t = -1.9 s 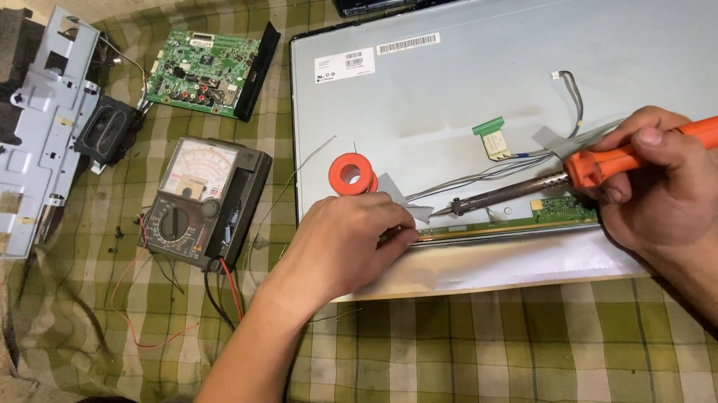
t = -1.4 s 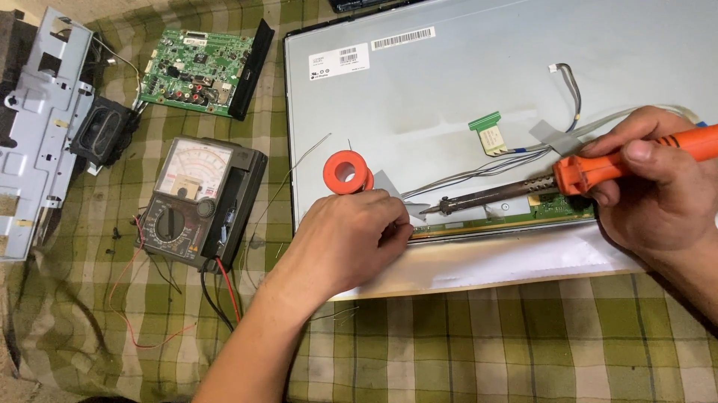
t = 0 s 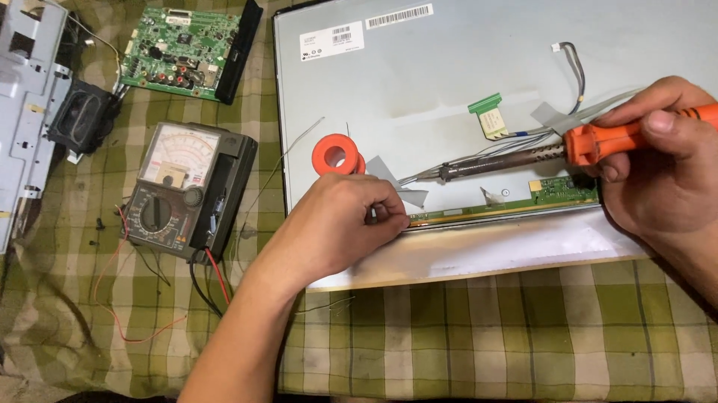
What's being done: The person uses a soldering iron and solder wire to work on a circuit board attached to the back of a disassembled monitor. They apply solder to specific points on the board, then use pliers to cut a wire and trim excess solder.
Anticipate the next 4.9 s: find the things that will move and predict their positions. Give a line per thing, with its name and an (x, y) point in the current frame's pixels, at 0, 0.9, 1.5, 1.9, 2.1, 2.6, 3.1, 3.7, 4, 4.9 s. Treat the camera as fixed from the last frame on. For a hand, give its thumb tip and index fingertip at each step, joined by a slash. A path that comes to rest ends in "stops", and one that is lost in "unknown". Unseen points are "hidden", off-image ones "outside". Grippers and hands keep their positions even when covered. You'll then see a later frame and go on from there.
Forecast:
orange soldering iron: (581, 146) (577, 145) (584, 164) (576, 171) (571, 173) (568, 175) (569, 178) (662, 81) (639, 139) (581, 194)
right hand: (648, 124)/(614, 128) (648, 119)/(615, 125) (642, 131)/(621, 143) (631, 145)/(609, 150) (625, 146)/(603, 151) (623, 148)/(601, 153) (624, 155)/(601, 156) outside (713, 144)/(685, 119) (644, 204)/(620, 177)

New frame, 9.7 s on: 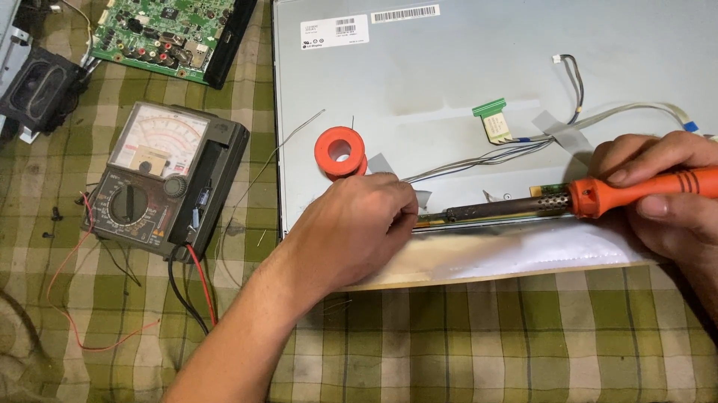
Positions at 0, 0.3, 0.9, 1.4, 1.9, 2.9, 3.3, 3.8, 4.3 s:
orange soldering iron: (586, 198) (583, 200) (610, 170) (597, 186) (583, 198) (594, 188) (598, 185) (600, 182) (600, 180)
right hand: (645, 208)/(624, 182) (647, 208)/(621, 183) (676, 177)/(653, 154) (662, 193)/(640, 168) (646, 205)/(621, 180) (661, 194)/(633, 171) (666, 186)/(638, 165) (669, 183)/(641, 162) (668, 182)/(642, 161)

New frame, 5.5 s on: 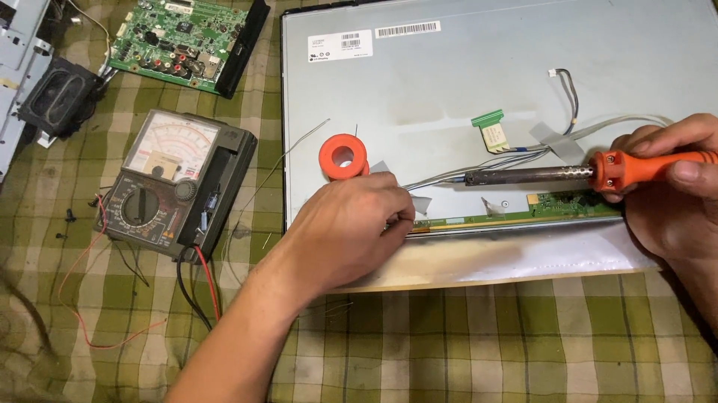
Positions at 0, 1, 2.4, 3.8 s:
orange soldering iron: (607, 171) (607, 171) outside outside
left hand: (405, 224)/(402, 227) (407, 226)/(402, 221) (387, 166)/(350, 128) (373, 153)/(354, 152)
right hand: (674, 170)/(650, 154) (675, 169)/(646, 155) outside outside

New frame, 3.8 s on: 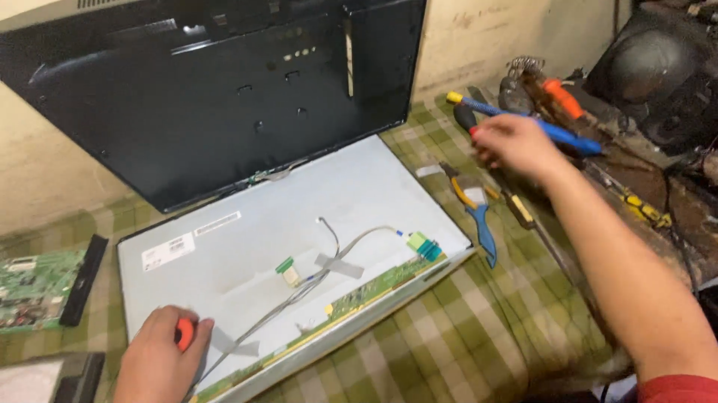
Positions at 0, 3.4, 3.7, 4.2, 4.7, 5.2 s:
yellow-handled cutting pliers: (460, 186) hidden hidden (271, 309) (259, 320) (268, 297)
left hand: (206, 326)/(193, 330) (140, 302)/(134, 309) (182, 295)/(168, 328) (208, 307)/(221, 322) (239, 302)/(243, 323) (228, 311)/(229, 311)

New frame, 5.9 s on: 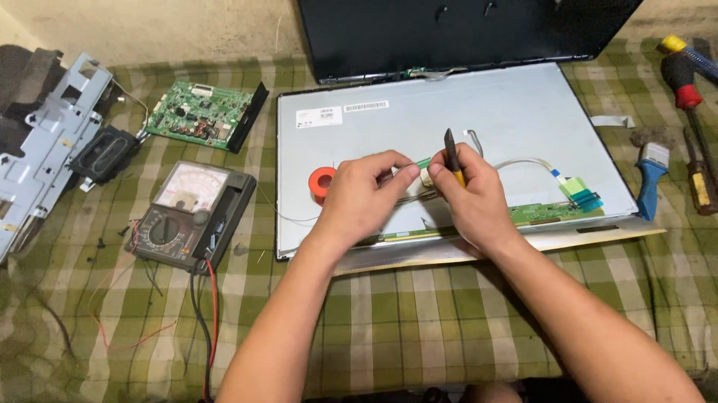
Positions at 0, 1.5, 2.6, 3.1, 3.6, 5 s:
yellow-handled cutting pliers: (454, 165) (460, 163) (463, 168) (466, 165) (470, 162) (613, 96)
short thin piece of wire: (411, 167) (418, 169) (407, 165) (415, 168) (398, 167) (393, 168)
left hand: (412, 173)/(416, 174) (412, 176)/(420, 164) (407, 166)/(414, 161) (406, 171)/(413, 166) (398, 170)/(407, 168) (392, 171)/(397, 169)
right hand: (433, 166)/(431, 168) (435, 167)/(435, 171) (434, 169)/(432, 166) (437, 168)/(437, 169) (444, 166)/(440, 170) (596, 93)/(578, 98)

